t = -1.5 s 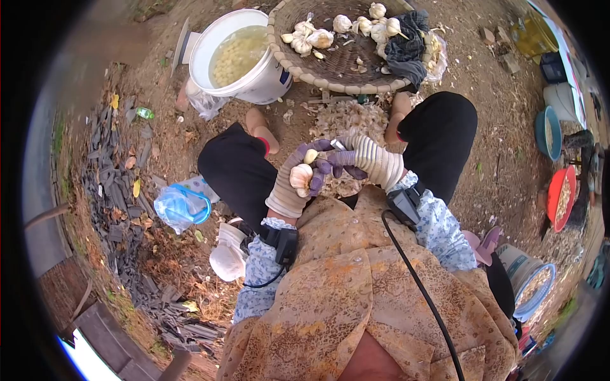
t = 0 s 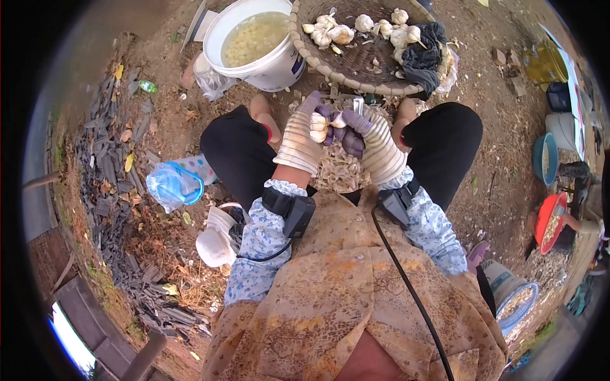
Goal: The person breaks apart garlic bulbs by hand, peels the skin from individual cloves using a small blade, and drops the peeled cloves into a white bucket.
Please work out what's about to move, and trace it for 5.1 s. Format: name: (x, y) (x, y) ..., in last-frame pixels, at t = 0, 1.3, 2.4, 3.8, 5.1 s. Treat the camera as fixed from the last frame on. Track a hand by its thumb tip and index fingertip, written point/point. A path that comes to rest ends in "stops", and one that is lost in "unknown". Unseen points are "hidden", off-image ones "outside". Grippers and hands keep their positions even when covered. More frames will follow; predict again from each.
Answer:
partial garlic bulb: (319, 127) (315, 156) (313, 165) (316, 168) (284, 93)
small metal blade: (357, 106) (333, 135) (339, 142) (345, 128) (372, 116)
garlic clove: (337, 120) (325, 132) (327, 143) (327, 141) hidden
left hand: (307, 96)/(318, 103) (322, 124)/(323, 126) (324, 136)/(335, 138) (330, 146)/(329, 138) (269, 67)/(286, 72)
right hand: (347, 115)/(339, 123) (331, 143)/(331, 142) (339, 149)/(333, 159) (338, 141)/(336, 145) (357, 125)/(363, 123)

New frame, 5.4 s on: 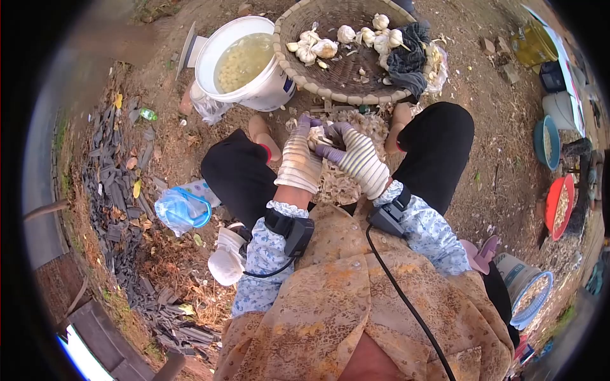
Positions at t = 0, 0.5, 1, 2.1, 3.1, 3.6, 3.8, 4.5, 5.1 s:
partial garlic bulb: (317, 138) (311, 152) hidden (313, 167) (305, 173) (309, 175) (304, 180) hidden hidden
small metal blade: (330, 127) (337, 128) (339, 127) (363, 120) (324, 155) (325, 154) (322, 161) (321, 155) (328, 147)
garlic clove: hidden (342, 139) (332, 133) (342, 138) (317, 154) (317, 149) (320, 155) (312, 155) (307, 161)
left hand: (302, 116)/(312, 122) (305, 125)/(313, 129) (327, 138)/(331, 134) (312, 138)/(322, 141) (312, 146)/(315, 148) (314, 150)/(319, 141) (314, 155)/(324, 150) (311, 157)/(313, 146) (313, 166)/(314, 155)
right hand: (316, 150)/(320, 130) (353, 129)/(338, 141) (340, 132)/(334, 132) (347, 129)/(341, 134) (327, 162)/(328, 156) (329, 158)/(327, 162) (329, 160)/(327, 170) (323, 160)/(328, 158) (338, 147)/(342, 146)

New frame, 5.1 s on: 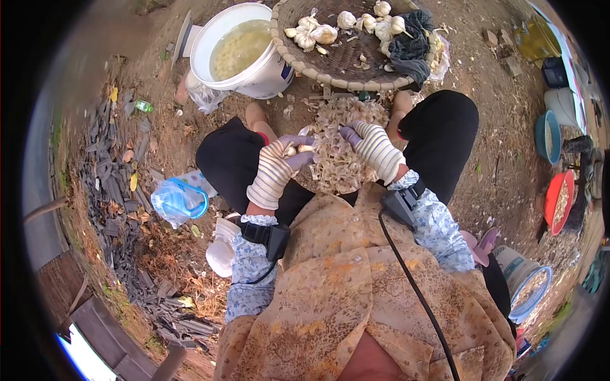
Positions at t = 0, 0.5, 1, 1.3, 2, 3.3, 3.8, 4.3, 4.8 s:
partial garlic bulb: hidden (311, 163) (311, 163) (277, 141) (311, 155) (316, 162) (301, 160) (303, 162) (303, 165)
small metal blade: (328, 134) (334, 127) (328, 127) (352, 120) (342, 117) (329, 129) (324, 134) (321, 138) (319, 144)
garlic clove: (305, 149) (322, 139) (315, 132) (282, 109) hidden hidden hidden hidden hidden
left hand: (312, 154)/(313, 143) (319, 142)/(322, 131) (314, 135)/(323, 132) (266, 105)/(282, 99) (311, 113)/(336, 123) (322, 134)/(329, 127) (301, 126)/(312, 130) (307, 132)/(313, 129) (308, 135)/(313, 135)
right hand: (338, 134)/(342, 133) (331, 138)/(327, 141) (332, 141)/(329, 142) (348, 131)/(345, 133) (340, 128)/(330, 118) (328, 142)/(331, 134) (327, 141)/(331, 128) (321, 149)/(322, 143) (322, 152)/(321, 152)

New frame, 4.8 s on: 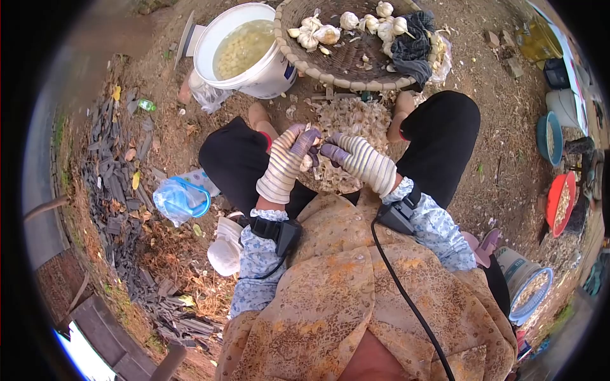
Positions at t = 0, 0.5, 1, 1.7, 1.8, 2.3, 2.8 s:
small metal blade: (322, 142) (322, 154) (322, 151) (327, 147) (328, 147) (332, 138) (337, 127)
left hand: (311, 133)/(316, 133) (310, 144)/(320, 147) (313, 144)/(326, 140) (309, 153)/(319, 136) (308, 154)/(320, 138) (313, 156)/(317, 140) (312, 137)/(325, 134)
right hand: (325, 150)/(324, 151) (328, 156)/(324, 168) (329, 152)/(329, 167) (325, 155)/(329, 150) (325, 155)/(331, 152) (335, 141)/(339, 144) (329, 138)/(331, 144)

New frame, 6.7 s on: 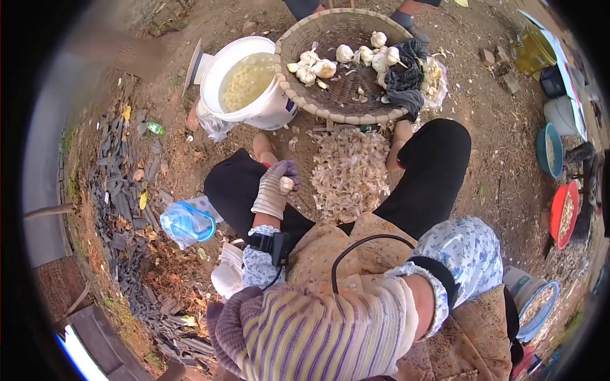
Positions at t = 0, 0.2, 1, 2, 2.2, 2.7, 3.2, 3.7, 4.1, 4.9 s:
partial garlic bulb: (286, 184) (284, 182) (262, 161) (306, 175) (305, 181) (306, 175) (309, 180) (310, 176) (311, 176) (316, 186)
small metal blade: hidden (294, 170) (327, 136) (329, 164) (329, 164) (330, 163) (331, 163) (357, 146) (335, 162) (345, 158)
left hand: (285, 163)/(290, 163) (283, 168)/(286, 165) (257, 140)/(265, 141) (295, 155)/(309, 162) (288, 153)/(306, 167) (297, 161)/(308, 167) (303, 150)/(323, 167) (305, 157)/(313, 166) (307, 157)/(316, 164) (321, 166)/(324, 160)

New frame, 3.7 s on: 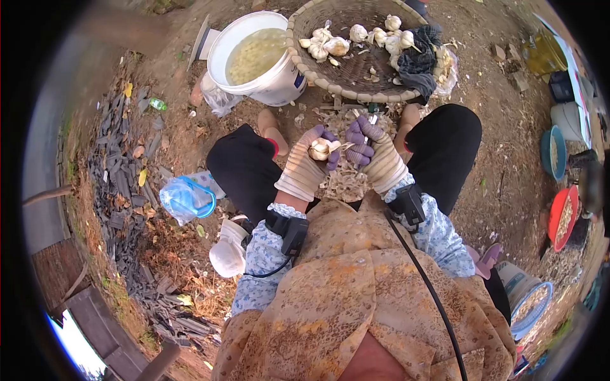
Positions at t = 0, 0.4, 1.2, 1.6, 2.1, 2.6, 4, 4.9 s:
partial garlic bulb: (321, 149) (323, 148) (328, 159) (316, 156) (316, 164) (318, 167) (340, 161) (341, 143)
small metal blade: (372, 120) (349, 135) (360, 131) (336, 142) (334, 148) (335, 144) (373, 133) (364, 128)
garlic clove: hidden hidden hidden (326, 139) (326, 149) hidden (359, 136) hidden
left hand: (317, 128)/(326, 138) (320, 128)/(328, 136) (335, 137)/(337, 133) (319, 134)/(322, 132) (319, 139)/(325, 139) (322, 140)/(332, 142) (346, 136)/(355, 128) (340, 118)/(351, 114)
right hand: (364, 120)/(359, 128) (331, 143)/(337, 141) (354, 134)/(347, 146) (335, 153)/(335, 152) (332, 153)/(329, 159) (335, 151)/(332, 155) (366, 139)/(364, 139) (366, 136)/(365, 124)

